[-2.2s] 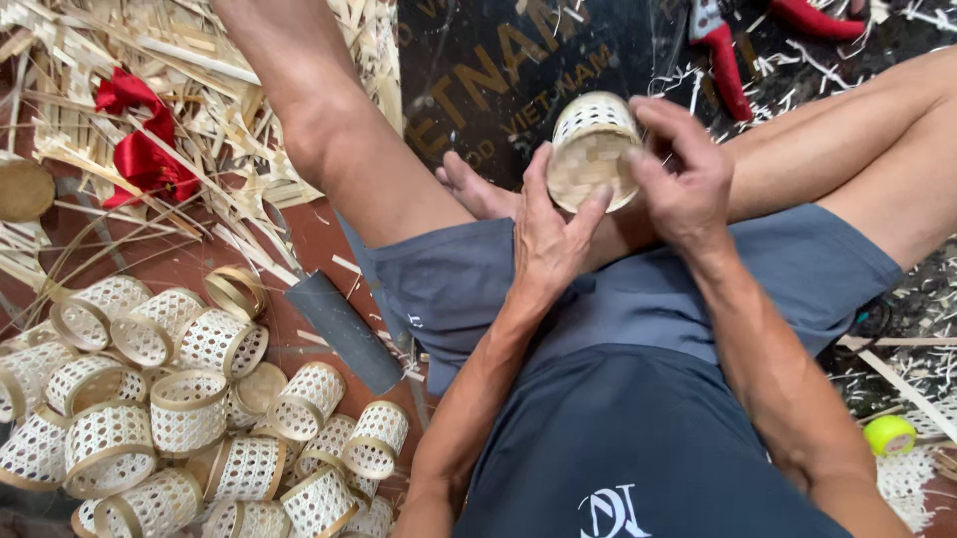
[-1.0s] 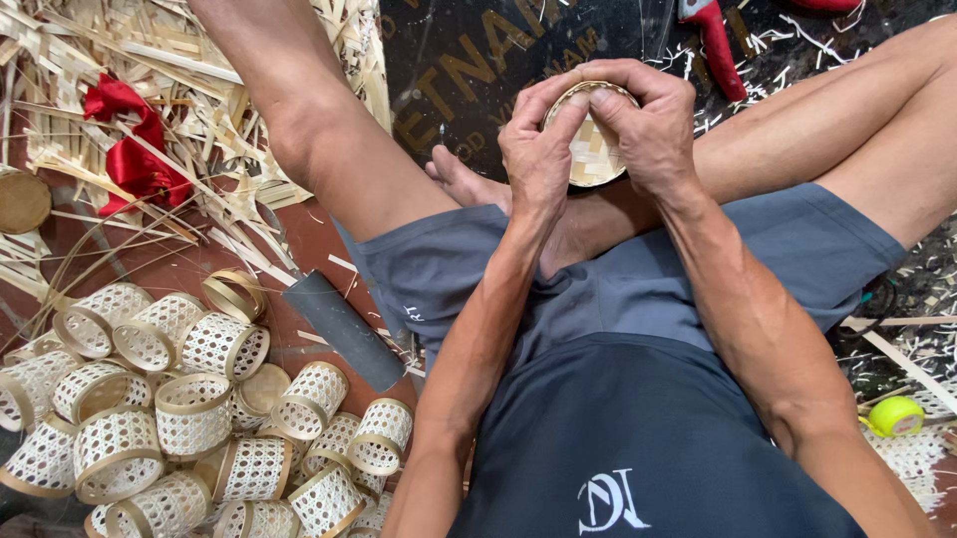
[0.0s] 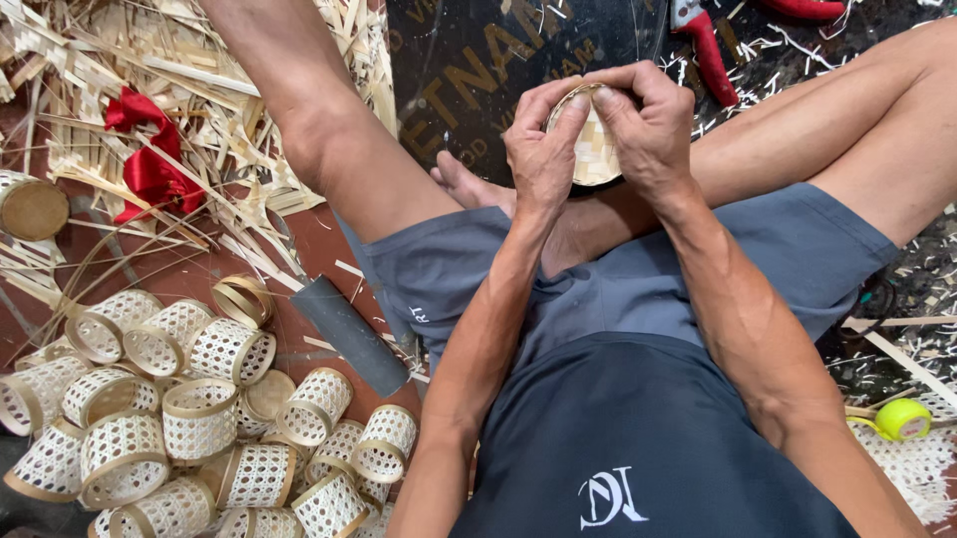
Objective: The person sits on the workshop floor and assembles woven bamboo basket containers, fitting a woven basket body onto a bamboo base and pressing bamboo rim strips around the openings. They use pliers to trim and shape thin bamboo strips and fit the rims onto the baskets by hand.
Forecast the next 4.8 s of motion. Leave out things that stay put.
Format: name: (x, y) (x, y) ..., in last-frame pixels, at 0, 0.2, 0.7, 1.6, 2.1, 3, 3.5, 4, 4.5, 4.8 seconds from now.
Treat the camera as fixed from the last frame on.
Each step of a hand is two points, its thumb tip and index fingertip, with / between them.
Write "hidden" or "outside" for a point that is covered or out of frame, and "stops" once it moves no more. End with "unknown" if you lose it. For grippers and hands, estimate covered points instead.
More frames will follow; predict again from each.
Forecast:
woven bamboo basket: (592, 136) (593, 144) (591, 140) (591, 169) (578, 163) (598, 172) (602, 171) (639, 183) (630, 166) (622, 155)
left hand: (590, 86)/(587, 62) (587, 96)/(587, 67) (540, 107)/(560, 89) (530, 154)/(533, 132) (531, 201)/(522, 174) (577, 151)/(570, 116) (587, 147)/(584, 119) (633, 233)/(633, 221) (615, 218)/(618, 210) (600, 210)/(605, 197)
right hand: (582, 63)/(581, 53) (581, 76)/(575, 67) (597, 77)/(598, 69) (631, 107)/(625, 91) (624, 165)/(624, 155) (592, 140)/(585, 108) (596, 131)/(589, 113) (665, 237)/(671, 221) (652, 222)/(654, 206) (644, 203)/(638, 186)

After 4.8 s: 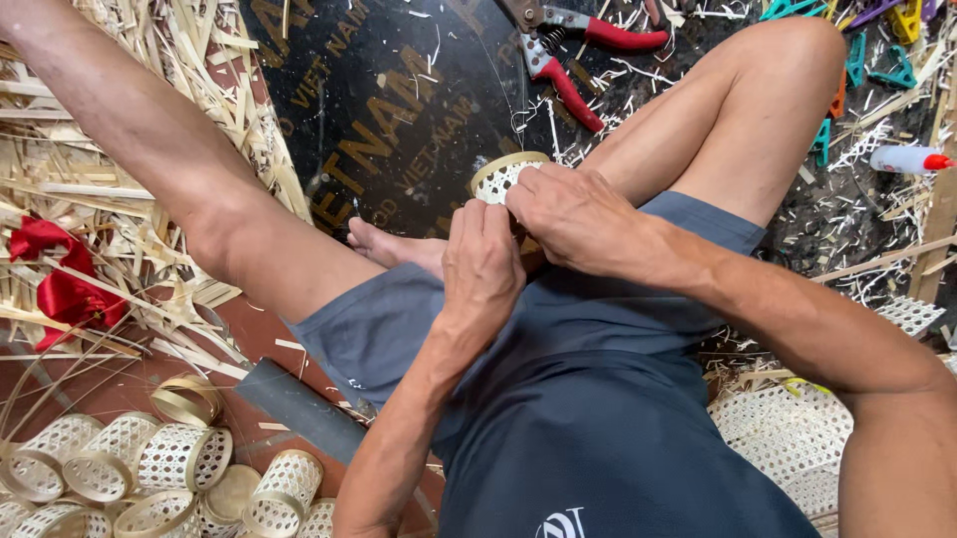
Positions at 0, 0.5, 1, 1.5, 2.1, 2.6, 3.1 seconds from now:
woven bamboo basket: (510, 185) (505, 198) (493, 191) (459, 204) (444, 210) (421, 226) (431, 206)
left hand: (505, 236)/(505, 224) (503, 228)/(488, 213) (495, 227)/(483, 209) (468, 230)/(460, 223) (463, 248)/(455, 242) (439, 264)/(428, 260) (442, 252)/(422, 246)
right hand: (540, 223)/(530, 209) (542, 220)/(537, 188) (534, 220)/(528, 194) (505, 226)/(501, 208) (507, 236)/(491, 218) (480, 251)/(470, 239) (485, 231)/(467, 199)

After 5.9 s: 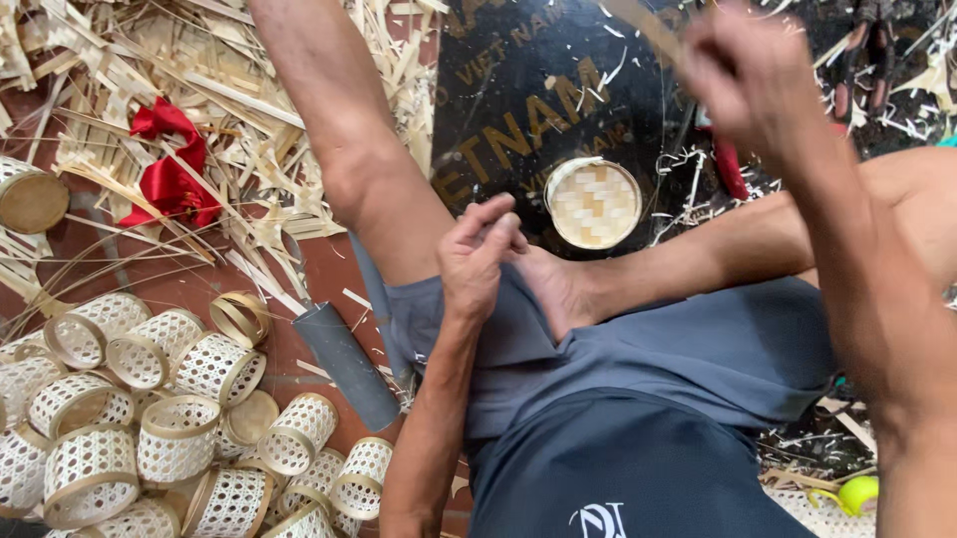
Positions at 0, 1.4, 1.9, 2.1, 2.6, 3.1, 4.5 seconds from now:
thin bamboo rim strip: (544, 191) (475, 270) (513, 244) (483, 262) (501, 276) (483, 305) (464, 293)
dark metal pliers: (866, 57) (890, 12) (726, 223) (678, 267) (659, 293) (652, 308) (670, 277)
flat bamboo stick: (646, 25) outside outside outside hidden hidden hidden
left hand: (510, 221)/(511, 198) (528, 294)/(531, 276) (613, 254)/(616, 238) (624, 264)/(623, 246) (626, 300)/(618, 284) (619, 316)/(618, 302) (601, 311)/(620, 277)
right hand: (676, 96)/(680, 97) (843, 56)/(903, 12) (733, 284)/(746, 269) (694, 311)/(704, 287) (665, 332)/(702, 342) (653, 344)/(674, 337) (661, 322)/(697, 298)

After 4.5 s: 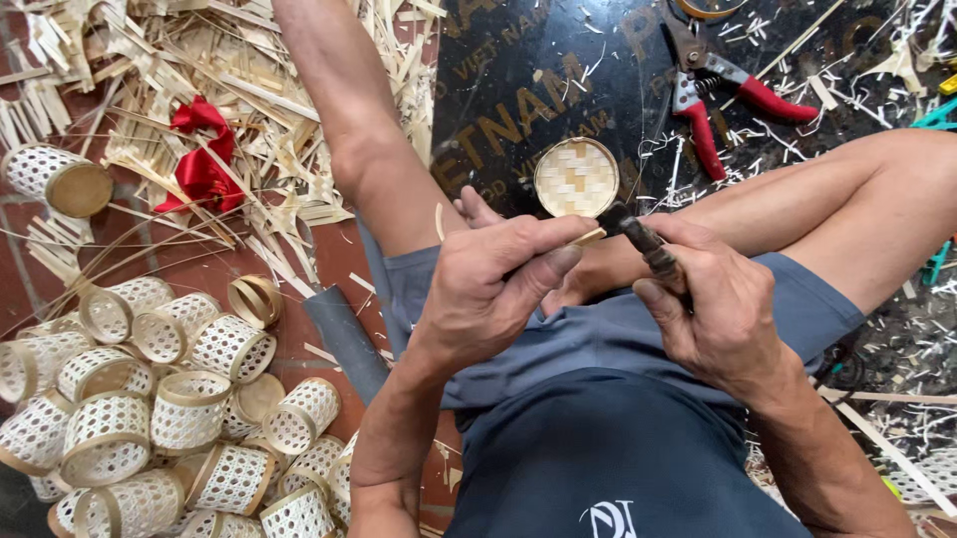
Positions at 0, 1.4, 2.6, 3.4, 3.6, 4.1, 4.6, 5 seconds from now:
woven bamboo basket: (576, 178) (576, 178) (576, 178) (576, 178) (576, 178) (571, 162) stops
thin bamboo rim strip: (443, 232) (452, 226) (449, 287) (475, 247) (522, 244) (568, 131) (573, 120) (577, 125)
dark metal pliers: (649, 247) (610, 276) (814, 92) stops
left hand: (567, 250)/(582, 216) (564, 255)/(564, 241) (315, 215)/(346, 214) (340, 207)/(361, 206) (370, 215)/(392, 212) (551, 240)/(561, 224) (575, 200)/(577, 182) (565, 202)/(567, 195)
right hand: (634, 279)/(664, 251) (615, 307)/(632, 310) (603, 170)/(584, 118) (644, 209)/(630, 198) (695, 223)/(660, 215) (618, 217)/(609, 207) (610, 216)/(595, 204) (584, 200)/(582, 192)

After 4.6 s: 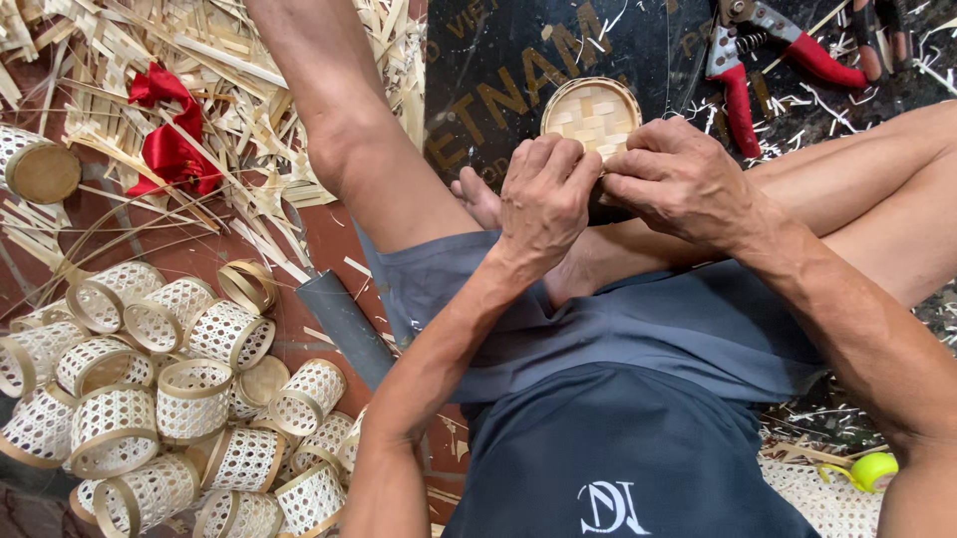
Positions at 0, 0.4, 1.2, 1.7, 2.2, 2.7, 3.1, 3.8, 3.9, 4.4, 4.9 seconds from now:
left hand: (589, 179)/(592, 159) (577, 182)/(580, 175) (577, 191)/(574, 179) (564, 194)/(576, 178) (567, 194)/(581, 183) (564, 193)/(580, 182) (570, 179)/(568, 166) (561, 201)/(573, 171) (554, 205)/(572, 173) (547, 211)/(568, 177) (542, 211)/(567, 177)
right hand: (628, 196)/(611, 184) (598, 179)/(597, 171) (625, 189)/(595, 169) (620, 208)/(594, 176) (604, 208)/(604, 192) (597, 204)/(605, 192) (609, 183)/(605, 169) (607, 171)/(607, 165) (609, 170)/(609, 165) (602, 160)/(605, 153) (610, 171)/(609, 160)

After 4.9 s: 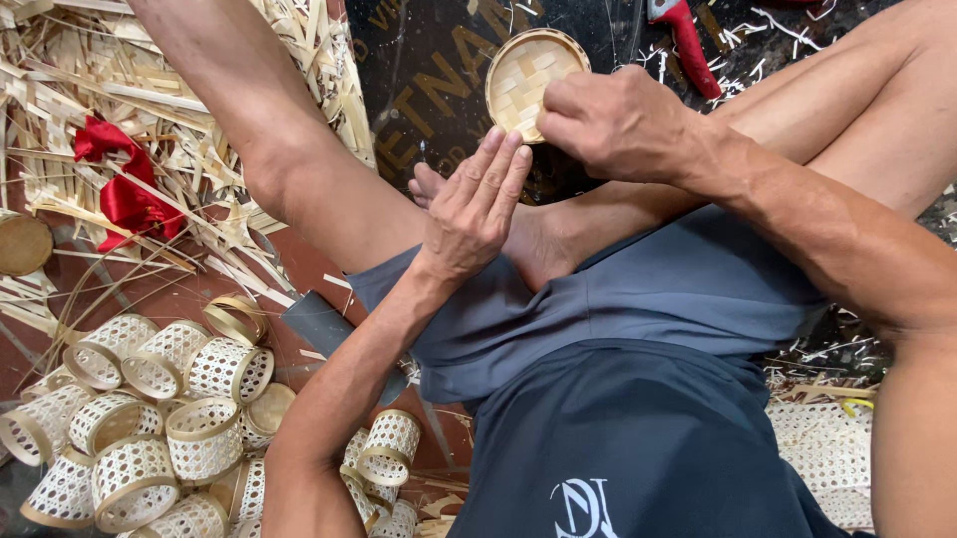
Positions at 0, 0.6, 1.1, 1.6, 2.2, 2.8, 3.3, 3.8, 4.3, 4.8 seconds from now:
thin bamboo rim strip: (537, 34) (536, 33) (525, 36) (538, 45) (537, 48) (533, 43) (532, 44) (532, 48) (532, 56) (533, 56)
left hand: (500, 185)/(518, 145) (504, 186)/(517, 144) (515, 149)/(521, 120) (534, 143)/(531, 138) (534, 146)/(539, 111) (535, 139)/(543, 114) (535, 136)/(544, 114) (538, 135)/(548, 119) (540, 151)/(556, 133) (536, 160)/(554, 138)
right hand: (561, 130)/(557, 119) (555, 121)/(561, 114) (560, 132)/(549, 118) (553, 139)/(558, 127) (551, 130)/(561, 124) (554, 122)/(570, 118) (555, 124)/(570, 120) (551, 125)/(569, 119) (567, 138)/(578, 126) (573, 137)/(579, 127)

